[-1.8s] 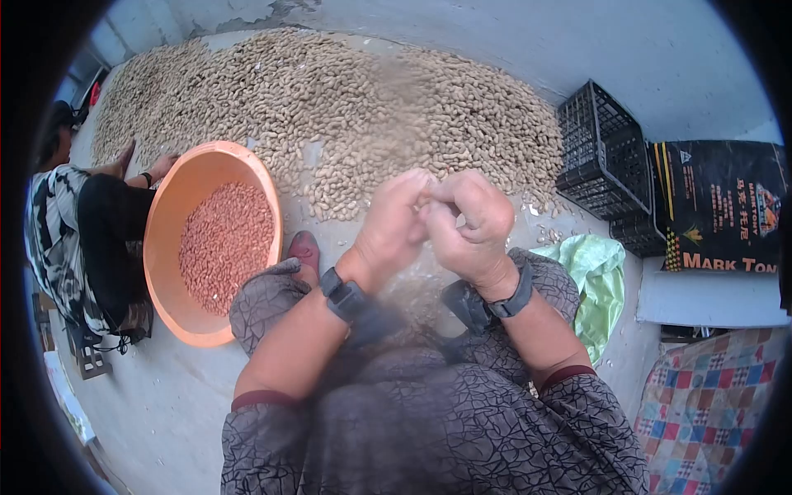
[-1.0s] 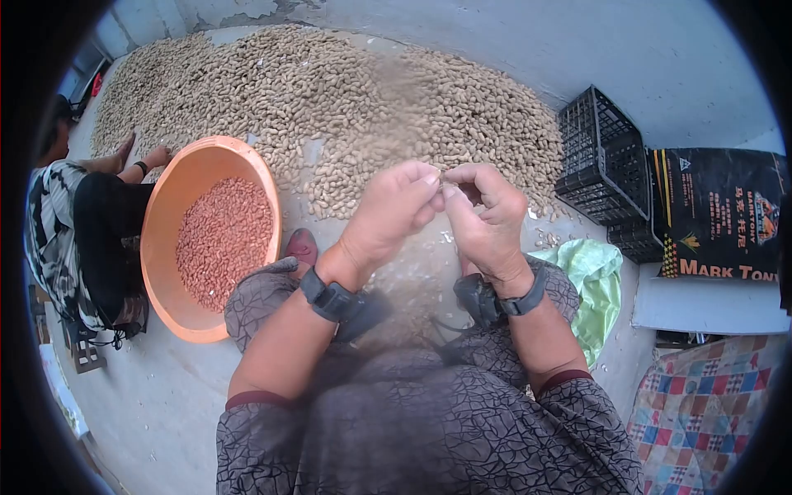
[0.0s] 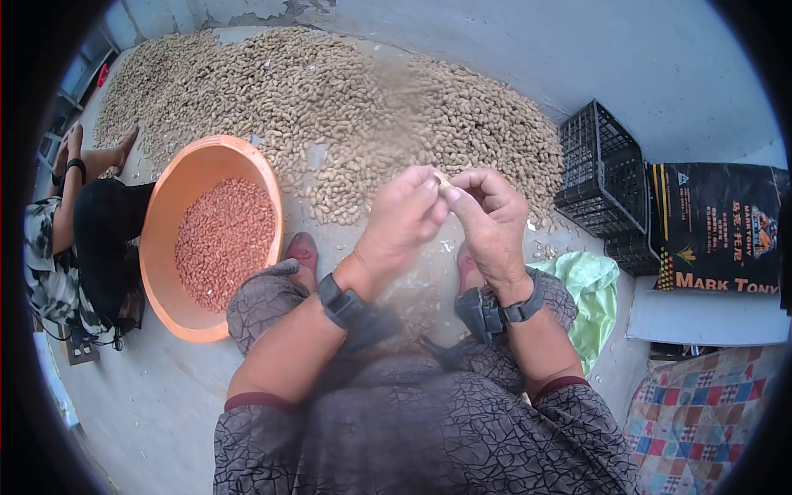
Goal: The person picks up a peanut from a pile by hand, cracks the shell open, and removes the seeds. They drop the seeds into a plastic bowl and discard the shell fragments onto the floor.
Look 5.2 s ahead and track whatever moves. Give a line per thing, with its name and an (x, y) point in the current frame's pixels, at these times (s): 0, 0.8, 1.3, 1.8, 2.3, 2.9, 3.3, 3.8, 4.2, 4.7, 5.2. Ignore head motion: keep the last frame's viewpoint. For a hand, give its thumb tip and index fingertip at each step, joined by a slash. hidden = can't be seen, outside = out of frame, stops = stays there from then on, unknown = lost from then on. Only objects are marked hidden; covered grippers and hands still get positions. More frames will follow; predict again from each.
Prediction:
peanut pod: (442, 182) (434, 193) (443, 193) (442, 193) (453, 197) (434, 196) (433, 208) hidden hidden hidden hidden
left hand: (438, 180)/(446, 182) (417, 172)/(443, 194) (432, 174)/(451, 193) (444, 192)/(447, 197) (448, 196)/(450, 198) (432, 191)/(445, 201) (373, 154)/(382, 154) (261, 146)/(282, 138) (228, 158)/(246, 148) (241, 161)/(255, 155) (244, 165)/(257, 160)
right hand: (451, 192)/(451, 185) (450, 200)/(448, 193) (458, 186)/(458, 189) (448, 193)/(452, 192) (463, 185)/(454, 196) (443, 193)/(445, 200) (435, 207)/(442, 222) (418, 189)/(412, 206) (399, 196)/(389, 211) (394, 175)/(380, 182) (380, 174)/(372, 176)

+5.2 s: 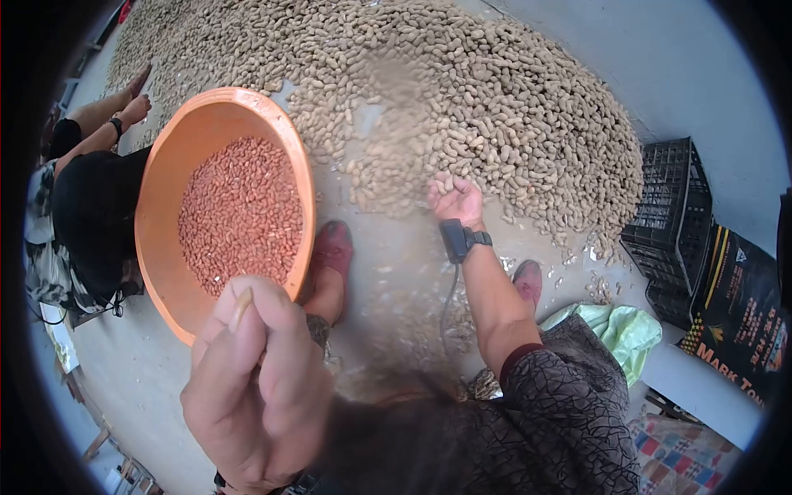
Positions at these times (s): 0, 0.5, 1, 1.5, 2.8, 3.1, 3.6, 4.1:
peanut pod: (445, 184) (473, 213) (559, 378) (597, 378) (661, 407) (663, 402) (677, 415) (676, 397)
left hand: (237, 297)/(268, 302) (337, 317)/(395, 291) (549, 402)/(564, 387) (623, 388)/(615, 396) (663, 413)/(663, 388) (676, 427)/(668, 394) (669, 424)/(676, 376) (678, 408)/(687, 367)
right hand: (454, 176)/(443, 174) (486, 197)/(456, 196) (601, 344)/(517, 309) (633, 344)/(600, 361) (667, 425)/(639, 408) (668, 399)/(640, 387) (681, 446)/(654, 430) (685, 404)/(653, 401)

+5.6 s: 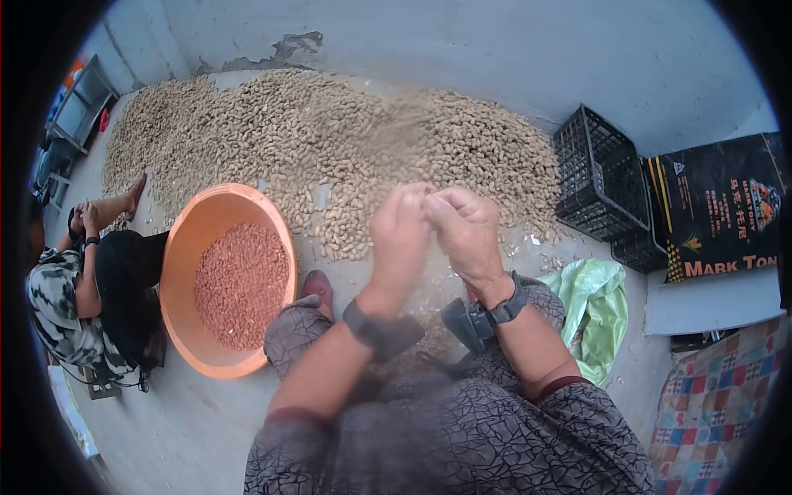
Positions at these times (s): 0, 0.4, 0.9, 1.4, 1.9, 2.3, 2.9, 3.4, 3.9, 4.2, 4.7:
peanut pod: (428, 198) (421, 207) (436, 207) (435, 231) hidden hidden hidden hidden hidden hidden hidden
peanut pod: hidden hidden hidden hidden (464, 232) (455, 226) (441, 199) (433, 207) (440, 206) (450, 207) (448, 204)
left hand: (410, 194)/(428, 189) (403, 189)/(422, 187) (415, 189)/(436, 210) (401, 185)/(413, 186) (466, 232)/(476, 226) (455, 221)/(458, 223) (426, 196)/(445, 190) (422, 194)/(433, 209) (442, 204)/(464, 198) (449, 217)/(466, 209) (442, 216)/(463, 198)
right hand: (432, 200)/(424, 208) (433, 205)/(422, 203) (439, 216)/(436, 207) (436, 234)/(437, 241) (470, 171)/(440, 205) (463, 174)/(433, 207) (455, 195)/(446, 194) (446, 214)/(444, 203) (445, 206)/(431, 193) (447, 212)/(426, 204) (441, 207)/(427, 202)

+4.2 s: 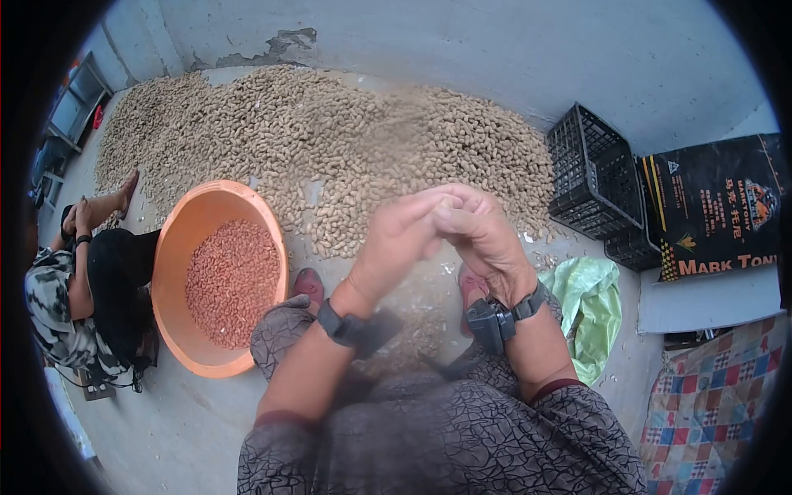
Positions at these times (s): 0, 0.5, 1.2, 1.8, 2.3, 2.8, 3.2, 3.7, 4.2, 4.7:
peanut pod: (443, 204) (441, 201) (444, 197) (426, 194) (420, 207) (414, 215) (411, 217) hidden hidden hidden
handful of red peanut seeds: hidden hidden hidden hidden hidden hidden hidden (295, 226) (268, 214) (277, 218)
left hand: (442, 214)/(460, 206) (435, 214)/(457, 195) (436, 206)/(456, 206) (417, 201)/(432, 193) (400, 194)/(415, 195) (385, 196)/(401, 207) (397, 203)/(409, 225) (289, 192)/(304, 199) (258, 196)/(275, 194) unknown
right hand: (440, 210)/(419, 201) (434, 204)/(420, 199) (435, 202)/(430, 213) (429, 197)/(426, 211) (425, 208)/(416, 206) (425, 214)/(425, 211) (414, 219)/(422, 212) (406, 220)/(400, 228) (399, 225)/(388, 239) (382, 201)/(373, 206)

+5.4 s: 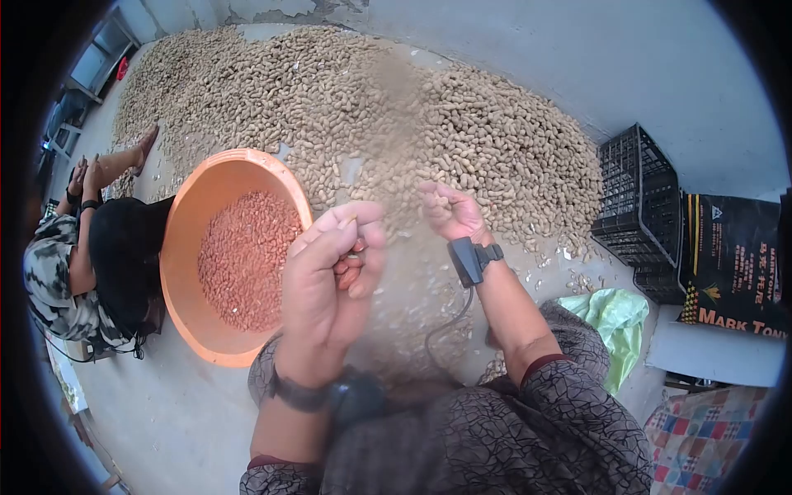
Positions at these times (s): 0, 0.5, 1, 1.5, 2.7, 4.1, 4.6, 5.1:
peanut pod: (438, 202) (468, 226) (485, 241) (521, 262) (548, 283) (526, 273) (531, 263) (540, 278)
peanut pod: hidden (490, 261) (526, 278) hidden hidden hidden hidden hidden
left hand: (348, 218)/(373, 210) (463, 232)/(470, 210) (469, 235)/(483, 242) (507, 258)/(518, 261) (553, 290)/(554, 279) (515, 257)/(531, 257) (518, 246)/(533, 242) (509, 246)/(515, 267)
right hand: (439, 186)/(422, 186) (478, 200)/(438, 226) (530, 238)/(499, 239) (533, 271)/(519, 256) (544, 285)/(532, 289) (539, 270)/(530, 282) (547, 274)/(534, 278) (556, 269)/(543, 272)

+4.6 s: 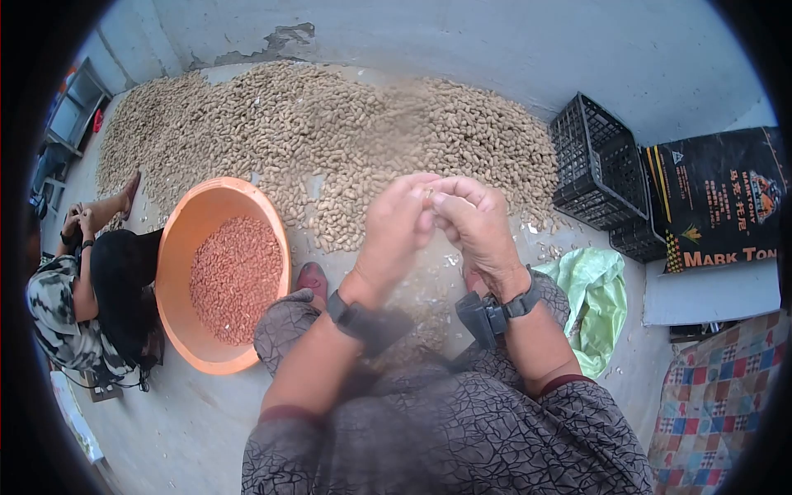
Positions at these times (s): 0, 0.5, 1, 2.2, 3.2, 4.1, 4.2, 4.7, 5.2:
peanut pod: (429, 194) (445, 208) hidden hidden hidden hidden hidden hidden hidden
peanut pod: hidden hidden (460, 230) (446, 215) (449, 217) (442, 220) (445, 224) (450, 261) (456, 304)
left hand: (417, 185)/(434, 182) (411, 188)/(421, 204) (459, 222)/(472, 206) (438, 223)/(443, 218) (444, 226)/(445, 233) (429, 204)/(446, 226) (433, 210)/(450, 234) (439, 251)/(452, 275) (447, 286)/(455, 313)
right hand: (440, 197)/(430, 202) (456, 196)/(448, 204) (459, 184)/(432, 216) (456, 219)/(447, 219) (457, 219)/(454, 220) (455, 216)/(452, 222) (456, 217)/(454, 224) (463, 264)/(462, 269) (468, 310)/(466, 315)

